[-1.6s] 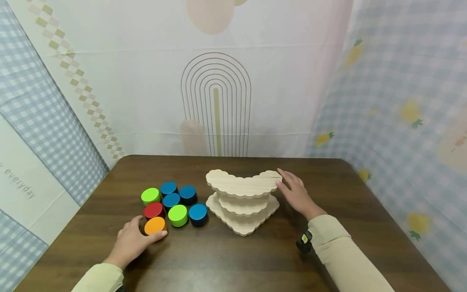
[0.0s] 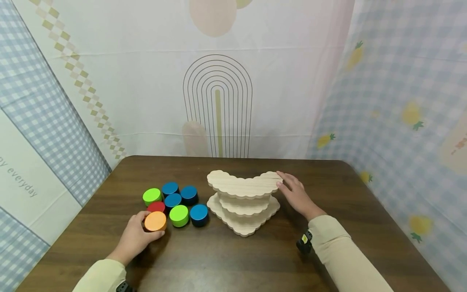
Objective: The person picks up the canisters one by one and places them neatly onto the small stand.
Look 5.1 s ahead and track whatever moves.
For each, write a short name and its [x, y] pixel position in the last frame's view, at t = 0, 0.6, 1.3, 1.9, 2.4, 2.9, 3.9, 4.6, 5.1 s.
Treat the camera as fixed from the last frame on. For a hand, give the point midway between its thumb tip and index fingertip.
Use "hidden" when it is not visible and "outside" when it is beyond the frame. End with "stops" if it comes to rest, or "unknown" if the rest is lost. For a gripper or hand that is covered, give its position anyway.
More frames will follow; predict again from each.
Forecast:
orange canister: [155, 222] [174, 200] [214, 176] [249, 167] [263, 169] [270, 172] stops
left hand: [160, 223] [178, 200] [218, 177] [254, 169] [266, 170] [272, 174] [271, 169] [235, 172] [204, 176]

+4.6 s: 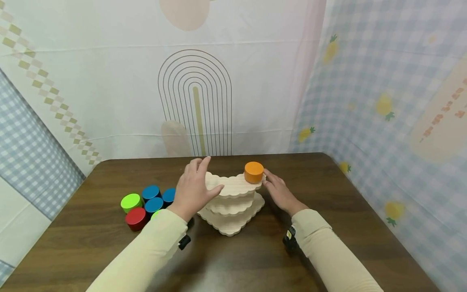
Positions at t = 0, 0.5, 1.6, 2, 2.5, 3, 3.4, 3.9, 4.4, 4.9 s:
red canister: [136, 219] [136, 219] [136, 219] [136, 219] [135, 217] [135, 217] [135, 218] [134, 214] [142, 199] [170, 186]
left hand: [217, 172] [186, 178] [140, 205] [137, 215] [138, 215] [141, 217] [141, 219] [139, 214] [147, 199] [174, 186]

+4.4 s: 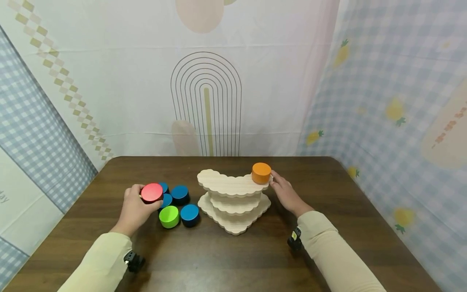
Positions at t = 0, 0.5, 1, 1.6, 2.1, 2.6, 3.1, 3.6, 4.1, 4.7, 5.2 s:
red canister: [153, 194] [179, 182] [205, 174] [228, 172] [242, 174] [246, 176] stops
left hand: [156, 196] [183, 183] [209, 176] [231, 174] [244, 178] [248, 180] [248, 180] [242, 176] [222, 180] [191, 188] [172, 195]

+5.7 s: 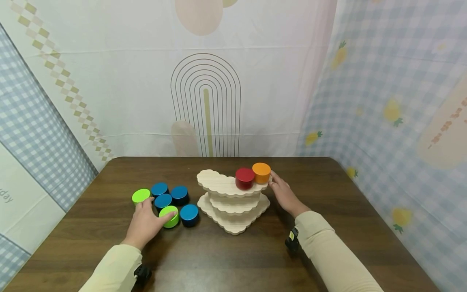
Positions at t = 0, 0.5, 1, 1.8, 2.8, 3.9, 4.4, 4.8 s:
lime green canister: [169, 217] [169, 217] [169, 215] [169, 215] [168, 199] [205, 177] [218, 177] [224, 177]
left hand: [166, 205] [168, 211] [168, 214] [172, 215] [171, 200] [208, 179] [221, 179] [227, 180]

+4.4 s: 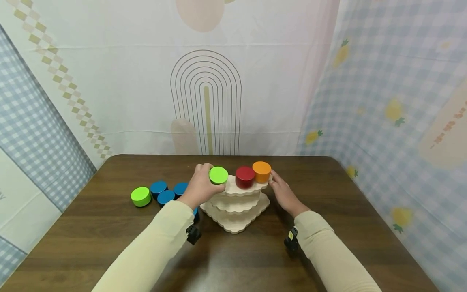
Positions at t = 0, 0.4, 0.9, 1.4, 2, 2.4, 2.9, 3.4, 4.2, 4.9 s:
left hand: [221, 178] [226, 179] [229, 177] [229, 175] [213, 175] [194, 174] [171, 177] [153, 181] [144, 191] [144, 196]

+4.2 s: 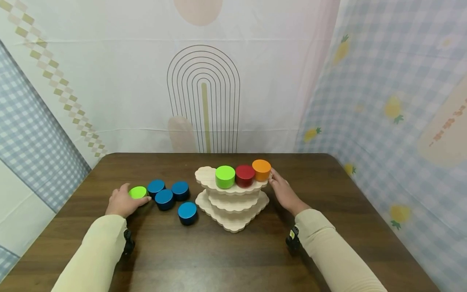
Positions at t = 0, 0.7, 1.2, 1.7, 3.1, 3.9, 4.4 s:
lime green canister: [138, 194] [138, 194] [136, 194] [139, 181] [184, 170] [201, 168] [204, 169]
left hand: [142, 191] [142, 196] [140, 195] [144, 182] [188, 170] [205, 170] [207, 171]

